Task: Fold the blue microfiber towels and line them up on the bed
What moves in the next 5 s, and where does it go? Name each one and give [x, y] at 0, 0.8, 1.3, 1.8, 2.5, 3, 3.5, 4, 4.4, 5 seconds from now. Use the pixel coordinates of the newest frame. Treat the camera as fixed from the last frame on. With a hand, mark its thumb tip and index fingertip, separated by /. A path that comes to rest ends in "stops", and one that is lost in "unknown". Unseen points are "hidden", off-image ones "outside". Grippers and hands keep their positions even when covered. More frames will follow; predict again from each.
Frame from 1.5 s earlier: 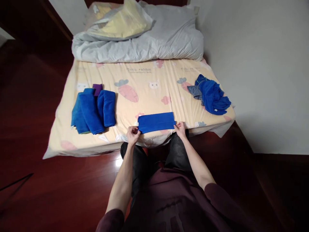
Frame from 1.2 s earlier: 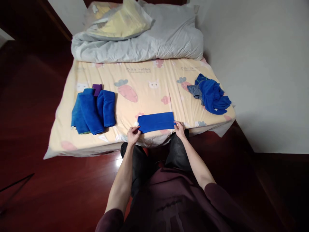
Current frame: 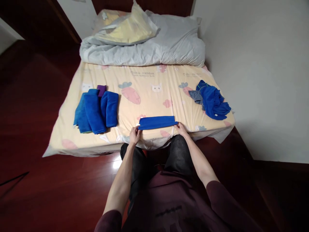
blue microfiber towel: [157, 122] [157, 126] [158, 127] [158, 126] [159, 126] [157, 125] [159, 124] [157, 121] [136, 113] [100, 113]
left hand: [140, 129]/[140, 127] [139, 128]/[139, 133] [139, 129]/[137, 135] [140, 151]/[141, 153] [149, 139]/[151, 137] [156, 133]/[156, 132] [153, 123]/[152, 125] [154, 116]/[153, 115] [137, 114]/[135, 109] [94, 115]/[92, 111]
right hand: [174, 125]/[174, 125] [175, 124]/[178, 129] [174, 124]/[177, 129] [175, 125]/[177, 124] [175, 120]/[174, 118] [160, 121]/[157, 119] [161, 123]/[159, 120] [166, 126]/[162, 118] [141, 126]/[140, 121] [107, 129]/[106, 122]

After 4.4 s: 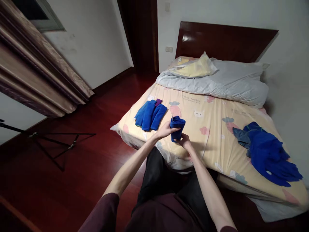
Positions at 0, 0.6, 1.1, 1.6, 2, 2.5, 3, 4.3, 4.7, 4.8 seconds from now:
blue microfiber towel: [177, 128] [153, 118] [154, 119] [152, 118] [155, 117] [166, 121] [168, 121] [163, 121] stops
left hand: [181, 129]/[179, 125] [154, 118]/[153, 115] [154, 118]/[153, 114] [154, 119]/[143, 103] [162, 146]/[167, 141] [166, 142]/[169, 136] [173, 133]/[172, 127] [160, 131]/[158, 130] [162, 131]/[160, 131] [159, 128]/[158, 127]
right hand: [175, 139]/[176, 136] [151, 130]/[153, 125] [150, 129]/[152, 122] unknown

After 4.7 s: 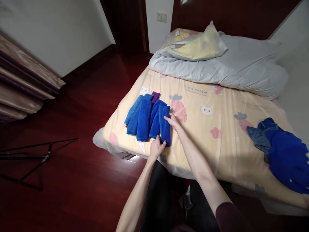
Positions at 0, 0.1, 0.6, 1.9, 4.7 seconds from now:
blue microfiber towel: [165, 125] [164, 123] [154, 118] stops
blue microfiber towel: [290, 155] [290, 155] [290, 155] [290, 155] outside
left hand: [165, 141]/[162, 140] [161, 138]/[159, 136] [151, 132]/[146, 129] [178, 206]/[180, 206] [188, 214]/[186, 207]
right hand: [164, 115]/[166, 112] [164, 113]/[168, 109] [149, 116]/[150, 109] [272, 181]/[267, 176] unknown

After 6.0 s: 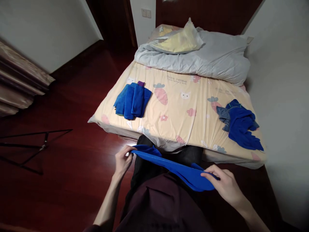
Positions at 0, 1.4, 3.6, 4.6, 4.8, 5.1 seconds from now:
blue microfiber towel: [174, 169] [121, 169] [197, 91] [184, 122] stops
left hand: [130, 153]/[137, 151] [82, 157]/[78, 145] [140, 88]/[141, 89] [139, 124]/[141, 124] [140, 127]/[141, 127] [140, 127]/[142, 128]
right hand: [202, 173]/[203, 176] [193, 187]/[188, 188] [253, 115]/[252, 113] [222, 146]/[221, 144] [220, 148]/[218, 146] [221, 146]/[218, 144]

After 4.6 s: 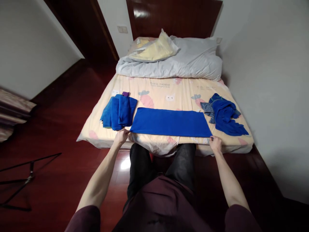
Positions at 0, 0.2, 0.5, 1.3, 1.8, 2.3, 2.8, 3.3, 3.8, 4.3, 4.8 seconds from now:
left hand: [128, 132]/[131, 132] [130, 136]/[131, 135] [130, 136]/[133, 136] [156, 129]/[158, 123] [150, 128]/[149, 122] [142, 126]/[139, 121] [142, 127]/[139, 121] [142, 127]/[139, 121] [141, 127]/[139, 121] [185, 127]/[186, 121] [166, 117]/[165, 111]
right hand: [211, 139]/[210, 137] [209, 140]/[208, 139] [210, 138]/[207, 137] [160, 127]/[161, 121] [174, 127]/[175, 121] [199, 128]/[201, 123] [200, 127]/[203, 123] [201, 127]/[204, 122] [202, 127]/[204, 122] [201, 128]/[200, 125] [201, 128]/[201, 124]

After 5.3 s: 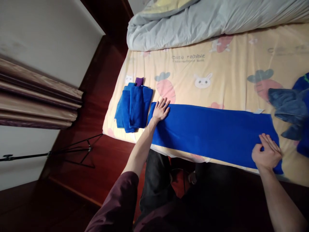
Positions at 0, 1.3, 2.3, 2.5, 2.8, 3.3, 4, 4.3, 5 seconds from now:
heap of blue and grey cloths: [295, 111] [295, 111] [295, 111] [295, 111] [295, 111] [295, 111] outside outside outside
left hand: [169, 108]/[170, 101] [151, 127]/[147, 120] [170, 133]/[170, 122] [170, 133]/[170, 122] [170, 133]/[170, 122] [171, 133]/[170, 122] [171, 133]/[171, 122] [170, 133]/[170, 123] [171, 131]/[169, 121]
right hand: [259, 144]/[258, 135] [260, 143]/[258, 135] [213, 129]/[219, 117] [174, 126]/[174, 117] [190, 124]/[190, 115] [228, 120]/[228, 110] [303, 109]/[306, 103] unknown

